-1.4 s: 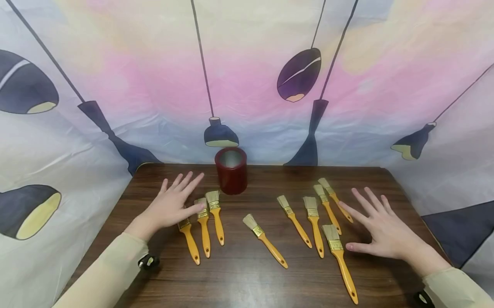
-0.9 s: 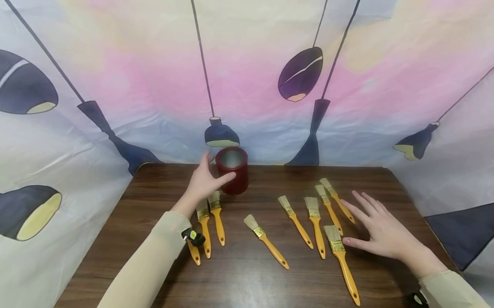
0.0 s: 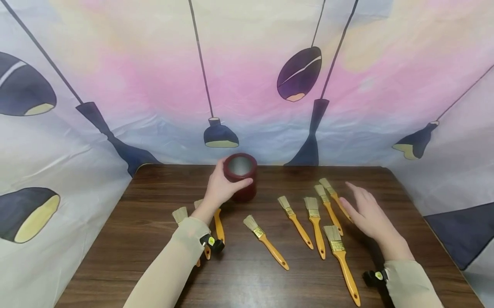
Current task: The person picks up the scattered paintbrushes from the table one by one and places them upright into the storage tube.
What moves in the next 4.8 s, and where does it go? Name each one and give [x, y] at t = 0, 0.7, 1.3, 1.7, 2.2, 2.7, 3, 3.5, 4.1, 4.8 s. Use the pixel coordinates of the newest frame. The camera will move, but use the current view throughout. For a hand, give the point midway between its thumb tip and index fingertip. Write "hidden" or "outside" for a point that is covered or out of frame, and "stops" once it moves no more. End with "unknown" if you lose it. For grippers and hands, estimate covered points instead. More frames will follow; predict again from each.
dark red storage tube: [241, 178] [254, 191] [266, 205] [270, 210] stops
narrow yellow-handled paintbrush: [337, 199] [337, 199] [337, 199] [336, 199] [337, 199] [338, 199] [341, 196] [338, 179] [296, 177] [273, 195]
left hand: [234, 168] [249, 182] [260, 197] [263, 202] stops
right hand: [338, 192] [333, 191] [332, 194] [329, 197] [332, 198] [333, 201] [336, 199] [330, 180] [285, 182] [269, 200]

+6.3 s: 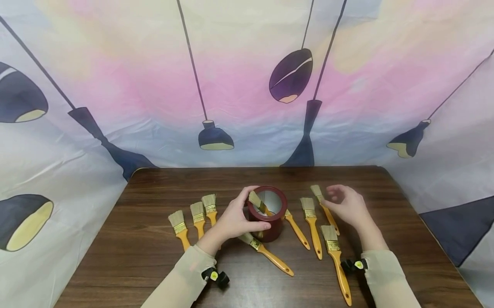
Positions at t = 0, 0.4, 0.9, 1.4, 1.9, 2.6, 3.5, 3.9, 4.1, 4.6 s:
narrow yellow-handled paintbrush: [326, 209] [326, 209] [329, 205] [329, 204] [327, 200] [316, 173] [273, 183] [269, 190] [268, 192] [264, 203]
right hand: [319, 196] [319, 206] [323, 208] [323, 207] [322, 202] [308, 174] [267, 188] [263, 195] [263, 197] [277, 188]

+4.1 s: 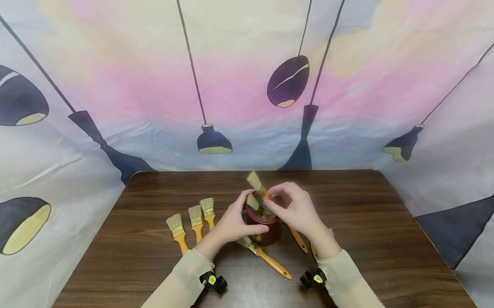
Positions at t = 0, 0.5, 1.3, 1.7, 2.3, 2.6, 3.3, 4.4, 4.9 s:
narrow yellow-handled paintbrush: [266, 195] [262, 205] stops
wide yellow-handled paintbrush: [334, 264] [334, 264] [334, 264] [334, 264] [340, 258] [342, 246] [341, 242] [309, 172] [281, 175]
right hand: [261, 199] [274, 190] [308, 205] [324, 240] [331, 256] [335, 249] [335, 245] [302, 176] [273, 180]

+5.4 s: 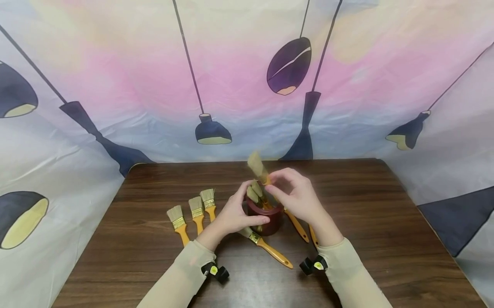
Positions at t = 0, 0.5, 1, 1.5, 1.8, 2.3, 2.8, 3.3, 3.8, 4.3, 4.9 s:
wide yellow-handled paintbrush: [266, 181] [259, 191] [261, 198] stops
wide yellow-handled paintbrush: [313, 234] [313, 234] [313, 234] [313, 234] [313, 234] [314, 216] [318, 211] [319, 208] [315, 189] [305, 171] [273, 172]
right hand: [261, 186] [259, 191] [277, 183] [302, 197] [303, 206] [303, 215] [309, 216] [311, 212] [308, 193] [298, 176] [266, 177]

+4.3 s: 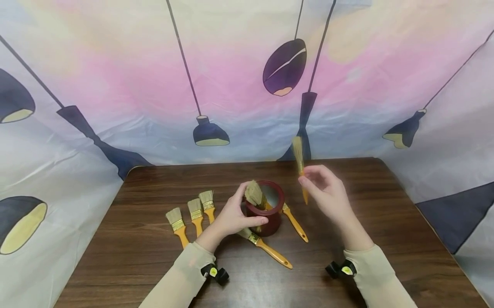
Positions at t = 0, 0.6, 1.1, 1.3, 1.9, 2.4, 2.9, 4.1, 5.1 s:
wide yellow-handled paintbrush: [302, 171] [271, 171] [261, 187] stops
narrow yellow-handled paintbrush: [291, 216] [291, 216] [291, 216] [291, 216] [291, 216] [291, 216] [291, 216] [296, 213] [306, 200]
right hand: [296, 176] [264, 178] [260, 189] [263, 188] [280, 180] [293, 190] [287, 205] [288, 213] [301, 203]

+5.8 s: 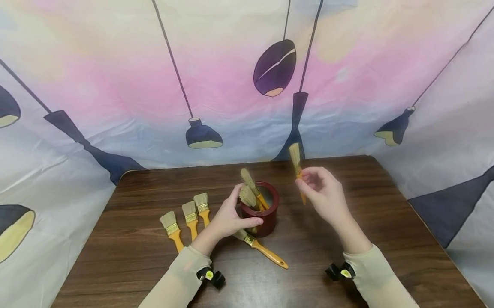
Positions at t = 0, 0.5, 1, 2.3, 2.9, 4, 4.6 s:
dark red storage tube: [259, 209] [259, 210] [257, 212] [254, 204] [249, 200] stops
narrow yellow-handled paintbrush: [299, 174] [265, 178] [254, 196] [243, 188] stops
narrow yellow-handled paintbrush: [260, 246] [260, 246] [260, 246] [260, 246] [260, 246] [263, 240] [266, 237]
left hand: [250, 201] [250, 202] [250, 201] [245, 195] [240, 192] stops
right hand: [294, 180] [260, 184] [252, 203] [268, 207] [253, 243] [257, 243] [262, 241]

